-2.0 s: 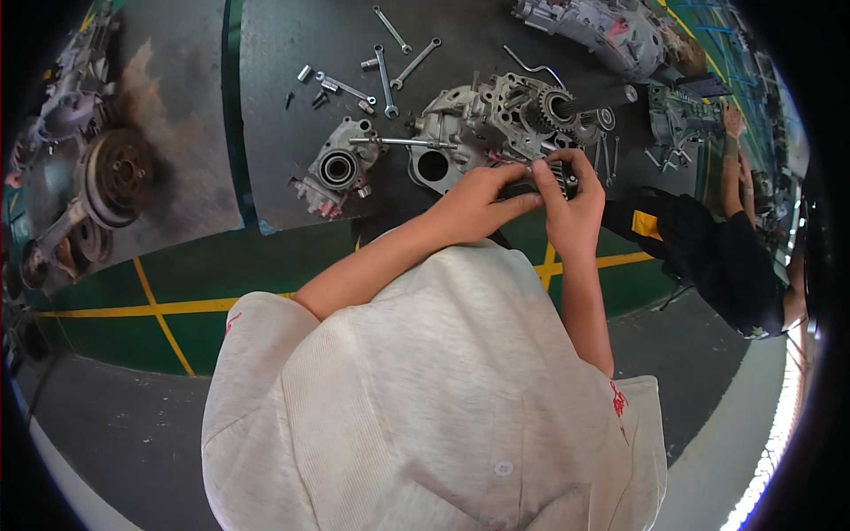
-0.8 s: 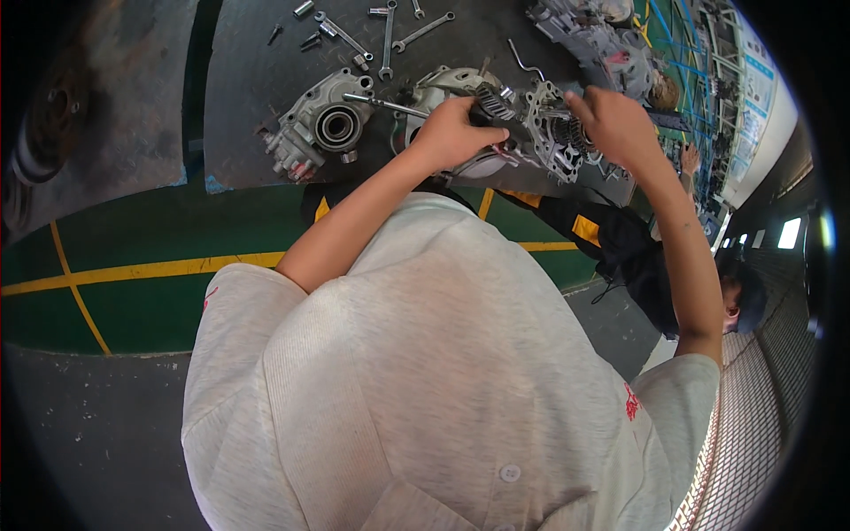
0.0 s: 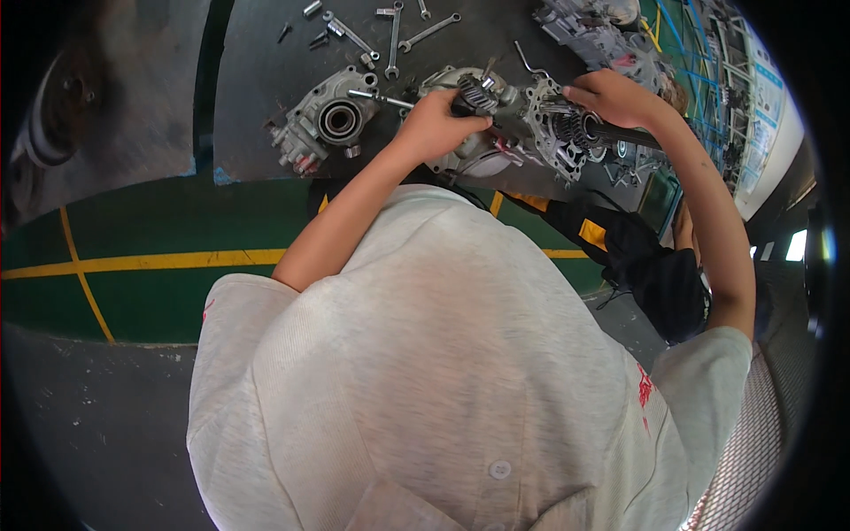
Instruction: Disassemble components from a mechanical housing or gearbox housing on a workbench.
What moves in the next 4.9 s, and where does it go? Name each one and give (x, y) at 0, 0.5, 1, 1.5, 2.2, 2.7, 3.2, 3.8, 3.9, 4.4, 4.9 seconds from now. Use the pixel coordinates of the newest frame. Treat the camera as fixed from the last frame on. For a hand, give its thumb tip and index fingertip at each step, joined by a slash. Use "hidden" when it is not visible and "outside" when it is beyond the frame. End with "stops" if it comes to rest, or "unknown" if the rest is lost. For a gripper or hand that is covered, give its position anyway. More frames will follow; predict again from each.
short shaft with helical gear: (473, 97) (546, 99) (557, 39) (569, 48) (557, 64) (531, 72) (560, 87) (573, 88) (578, 90) (579, 88) (568, 78)
left hand: (488, 125)/(477, 111) (557, 123)/(544, 116) (565, 50)/(549, 54) (574, 57)/(560, 64) (559, 58)/(553, 68) (531, 49)/(516, 58) (570, 127)/(549, 82) (570, 120)/(556, 87) (571, 120)/(559, 86) (571, 121)/(555, 85) (559, 120)/(545, 90)
right hand: (569, 92)/(591, 100) (610, 152)/(613, 160) (588, 177)/(584, 183) (631, 75)/(608, 59) (553, 43)/(538, 49) (543, 48)/(517, 42) (548, 61)/(540, 71) (583, 98)/(561, 79) (586, 108)/(561, 75) (587, 115)/(567, 81) (583, 80)/(546, 61)

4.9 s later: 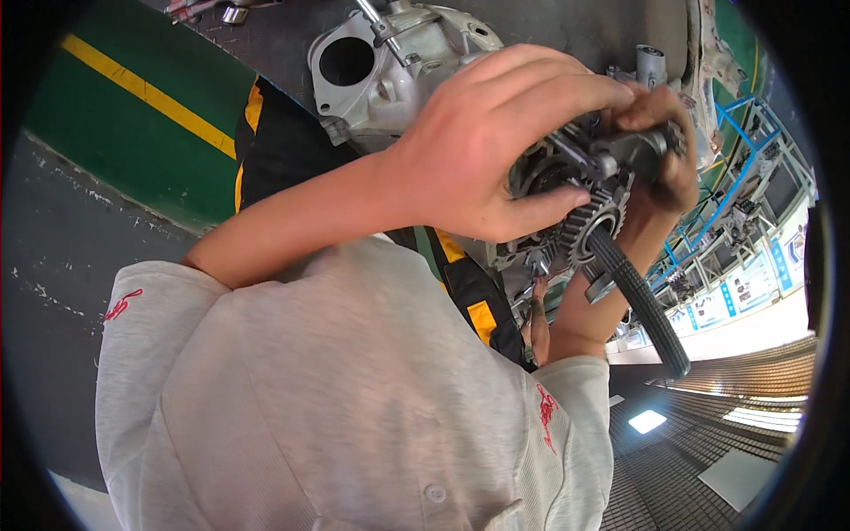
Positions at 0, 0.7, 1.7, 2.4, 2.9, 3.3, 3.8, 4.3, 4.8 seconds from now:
short shaft with helical gear: (640, 149) (596, 149) (733, 288) (548, 218) (551, 236) (560, 217) (562, 226) (568, 219) (564, 198)
left hand: (574, 185)/(606, 125) (554, 228)/(550, 148) (718, 208)/(691, 169) (512, 181)/(550, 167) (513, 164)/(582, 173) (528, 138)/(582, 152) (533, 137)/(583, 157) (525, 158)/(580, 161) (520, 173)/(578, 146)
right hand: (665, 175)/(628, 101) (585, 186)/(572, 164) (758, 332)/(753, 263) (527, 238)/(593, 246) (513, 231)/(573, 280) (507, 222)/(558, 272) (513, 226)/(589, 283) (535, 228)/(586, 278) (527, 214)/(583, 263)

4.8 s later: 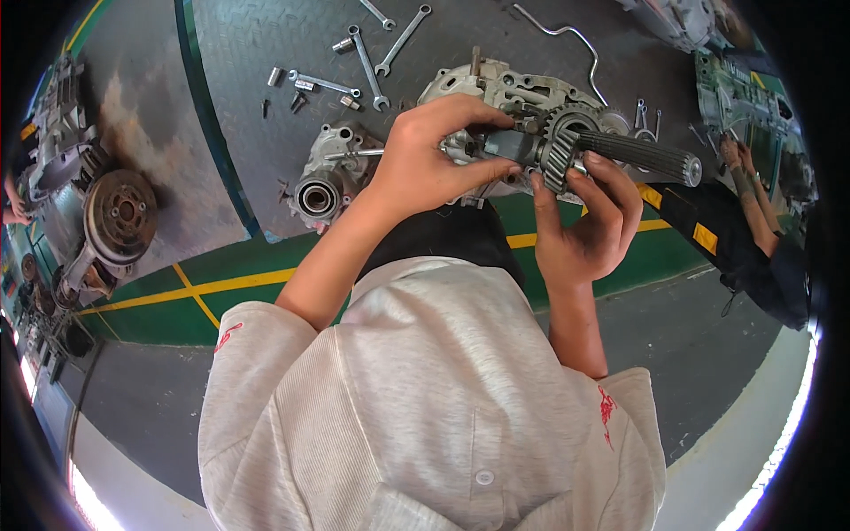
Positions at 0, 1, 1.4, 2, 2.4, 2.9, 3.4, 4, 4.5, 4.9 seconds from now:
short shaft with helical gear: (534, 150) (496, 147) (503, 142) (488, 137) (478, 131) (478, 119) (471, 100) (532, 197) (577, 179) (560, 175)
left hand: (507, 166)/(506, 119) (473, 143)/(511, 95) (503, 102)/(530, 99) (527, 90)/(539, 87) (553, 80)/(527, 109) (546, 59)/(519, 94) (528, 45)/(518, 73) (512, 175)/(496, 171) (556, 184)/(541, 153) (533, 173)/(513, 135)
right hand: (534, 178)/(573, 174) (476, 194)/(530, 161) (467, 181)/(530, 160) (460, 149)/(506, 142) (447, 144)/(488, 140) (441, 144)/(490, 125) (439, 143)/(481, 119) (554, 217)/(556, 182) (567, 199)/(595, 164) (555, 192)/(593, 163)

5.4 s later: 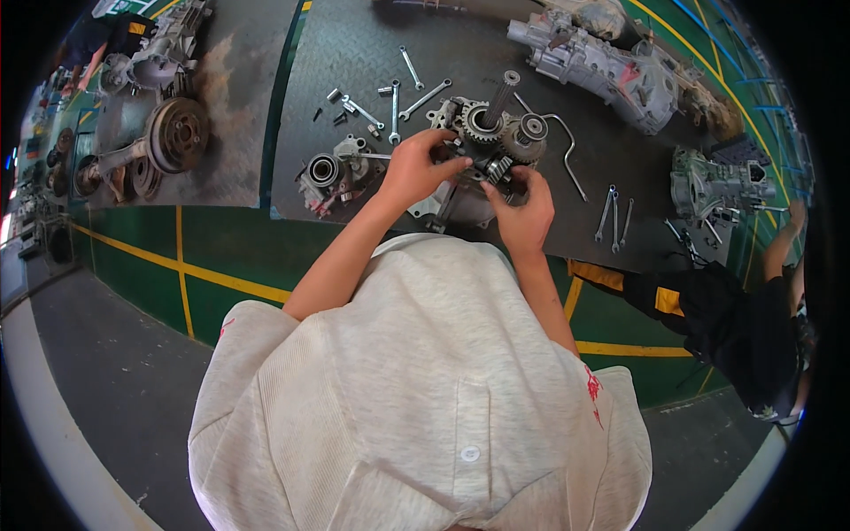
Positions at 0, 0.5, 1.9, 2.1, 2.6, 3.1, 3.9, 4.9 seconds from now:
short shaft with helical gear: (489, 166) (494, 158) (507, 147) (517, 149) (513, 141) (518, 141) (511, 146) (511, 146)
gearbox end cover with round seal: (335, 174) (335, 174) (335, 174) (335, 174) (335, 174) (335, 174) (336, 165) (307, 163)
left hand: (468, 165)/(453, 141) (475, 165)/(464, 150) (453, 153)/(452, 146) (454, 153)/(454, 145) (452, 151)/(452, 135) (415, 145)/(414, 135) (346, 179)/(314, 154) (301, 173)/(262, 156)
right hand: (487, 187)/(517, 169) (498, 177)/(522, 158) (519, 170)/(519, 137) (526, 172)/(524, 139) (516, 168)/(517, 137) (511, 168)/(520, 134) (518, 170)/(534, 133) (536, 169)/(560, 146)

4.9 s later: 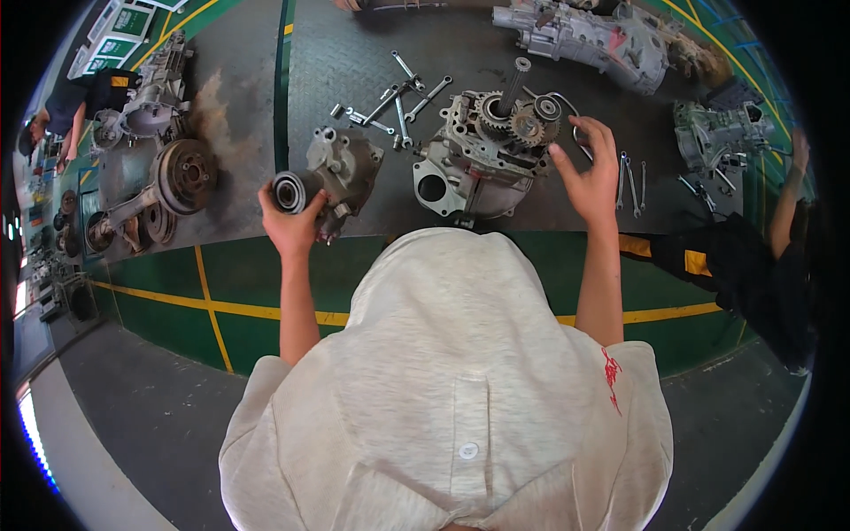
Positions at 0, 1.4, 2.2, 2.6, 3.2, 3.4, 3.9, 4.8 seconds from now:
shift fork with steel rod: (389, 101) (401, 84) (453, 54) (467, 66) (481, 75) (484, 76) (483, 90) (483, 100)
gearbox end cover with round seal: (325, 182) (344, 192) (315, 194) stops
left hand: (321, 192)/(278, 182) (351, 214)/(327, 185) (469, 97)/(461, 90) (471, 111)/(467, 101) (473, 110)/(460, 96) (472, 112)/(460, 98) (480, 123)/(489, 66) (486, 124)/(488, 88)
right hand: (552, 148)/(570, 122) (404, 70)/(409, 74) (479, 48)/(479, 37) (481, 74)/(482, 57) (500, 88)/(493, 65) (492, 97)/(487, 69) (492, 120)/(494, 95) (513, 145)/(544, 100)

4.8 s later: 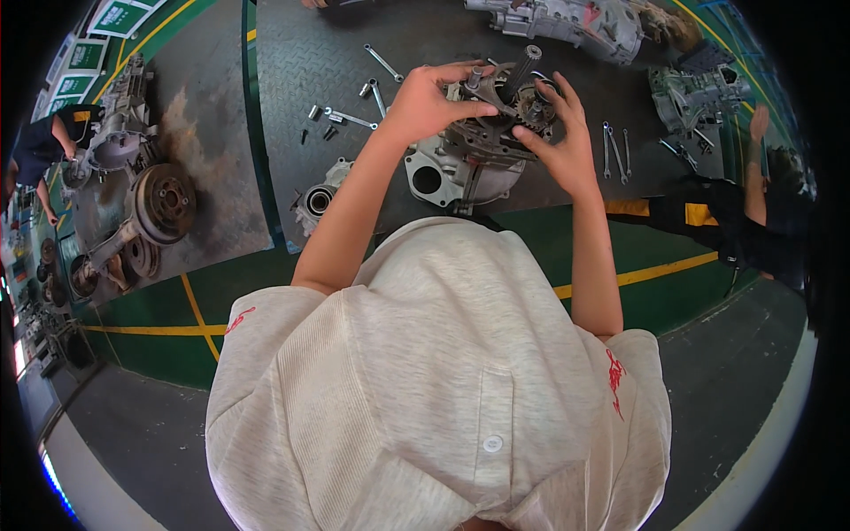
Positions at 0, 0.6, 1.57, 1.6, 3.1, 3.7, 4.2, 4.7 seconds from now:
left hand: (490, 111)/(488, 75) (485, 112)/(487, 77) (488, 113)/(488, 74) (486, 111)/(486, 72) (351, 198)/(306, 187) (349, 200)/(318, 190) (347, 198)/(315, 187) (339, 193)/(300, 183)
right hand: (517, 131)/(543, 83) (500, 115)/(499, 62) (497, 113)/(497, 64) (496, 113)/(496, 64) (549, 147)/(572, 100) (563, 161)/(578, 133) (558, 170)/(569, 152) (579, 191)/(588, 182)

